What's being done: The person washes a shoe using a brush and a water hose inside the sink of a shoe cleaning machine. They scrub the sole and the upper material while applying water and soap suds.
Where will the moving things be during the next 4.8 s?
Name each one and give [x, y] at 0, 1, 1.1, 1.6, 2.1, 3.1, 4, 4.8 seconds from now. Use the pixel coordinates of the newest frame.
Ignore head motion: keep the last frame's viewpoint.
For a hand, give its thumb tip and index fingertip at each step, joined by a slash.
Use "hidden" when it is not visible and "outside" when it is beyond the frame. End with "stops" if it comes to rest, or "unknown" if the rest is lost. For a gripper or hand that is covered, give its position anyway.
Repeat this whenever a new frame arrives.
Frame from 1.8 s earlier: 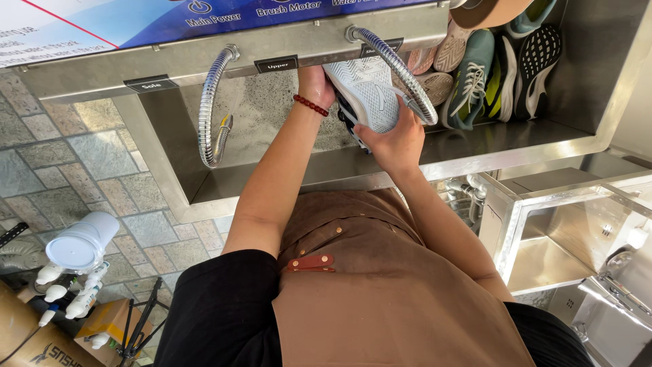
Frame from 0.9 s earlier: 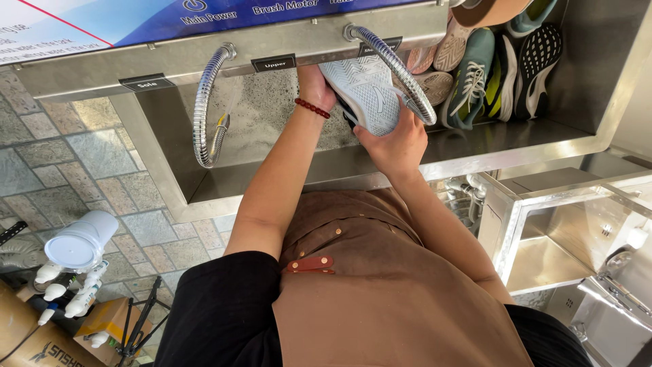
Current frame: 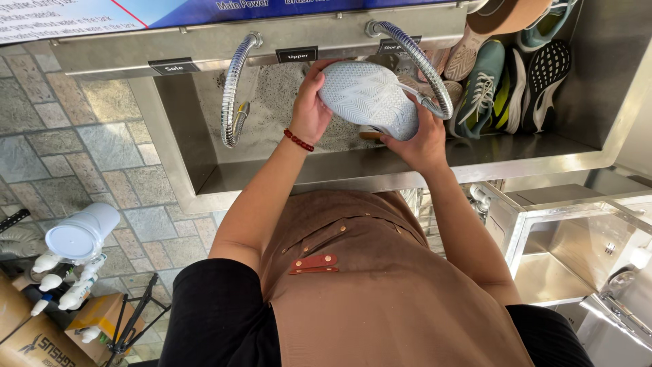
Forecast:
white and navy sneaker with pale blue sole: [369, 98] [393, 92] [395, 91] [390, 92] [391, 94] [388, 94] [383, 116] [373, 171]
left hand: [320, 74]/[336, 62] [340, 40]/[350, 43] [343, 42]/[353, 46] [338, 36]/[348, 36] [348, 39]/[357, 45] [348, 38]/[353, 46] [332, 92]/[355, 81] [338, 209]/[330, 168]
right hand: [384, 138]/[411, 94] [401, 102]/[419, 64] [401, 103]/[424, 65] [393, 97]/[415, 66] [398, 93]/[404, 74] [397, 103]/[405, 81] [400, 153]/[424, 111] [396, 177]/[413, 125]

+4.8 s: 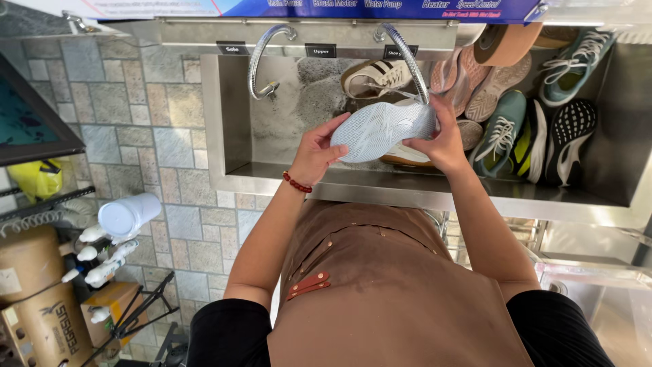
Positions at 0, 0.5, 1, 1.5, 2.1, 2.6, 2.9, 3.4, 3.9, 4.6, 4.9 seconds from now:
white and navy sneaker with pale blue sole: [383, 129] [402, 100] [409, 72] [409, 76] [413, 72] [407, 82] [414, 83] [413, 77] [400, 74] [404, 74] [407, 71]
left hand: [346, 149]/[348, 117] [355, 87]/[367, 78] [366, 45]/[374, 48] [371, 45]/[377, 48] [374, 44]/[382, 46] [368, 59]/[369, 61] [380, 52]/[380, 57] [367, 45]/[382, 46] [356, 51]/[368, 49] [366, 54]/[374, 54] [369, 51]/[377, 49]
right hand: [404, 145]/[423, 100] [448, 94]/[441, 98] [453, 75]/[445, 76] [449, 73]/[442, 75] [450, 74]/[443, 75] [447, 80]/[438, 83] [452, 86]/[442, 88] [456, 83]/[445, 85] [451, 80]/[441, 79] [454, 65]/[441, 62] [457, 63]/[444, 61]

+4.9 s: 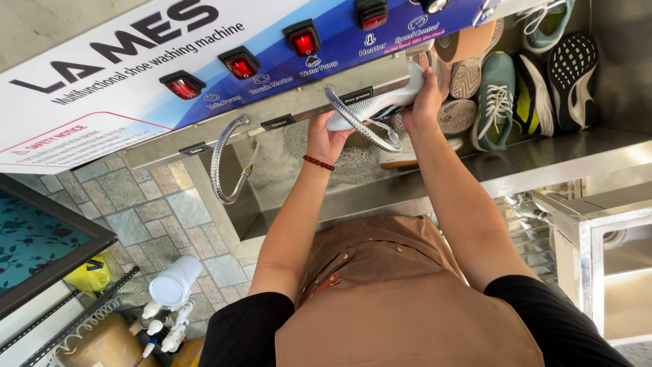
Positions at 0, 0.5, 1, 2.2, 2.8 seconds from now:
white and navy sneaker with pale blue sole: [379, 104] [389, 101] [393, 97] [393, 105] [395, 103]
right hand: [430, 71]/[415, 68] [446, 72]/[424, 62] [448, 81]/[430, 68] [451, 95]/[434, 77] [451, 97]/[440, 77]

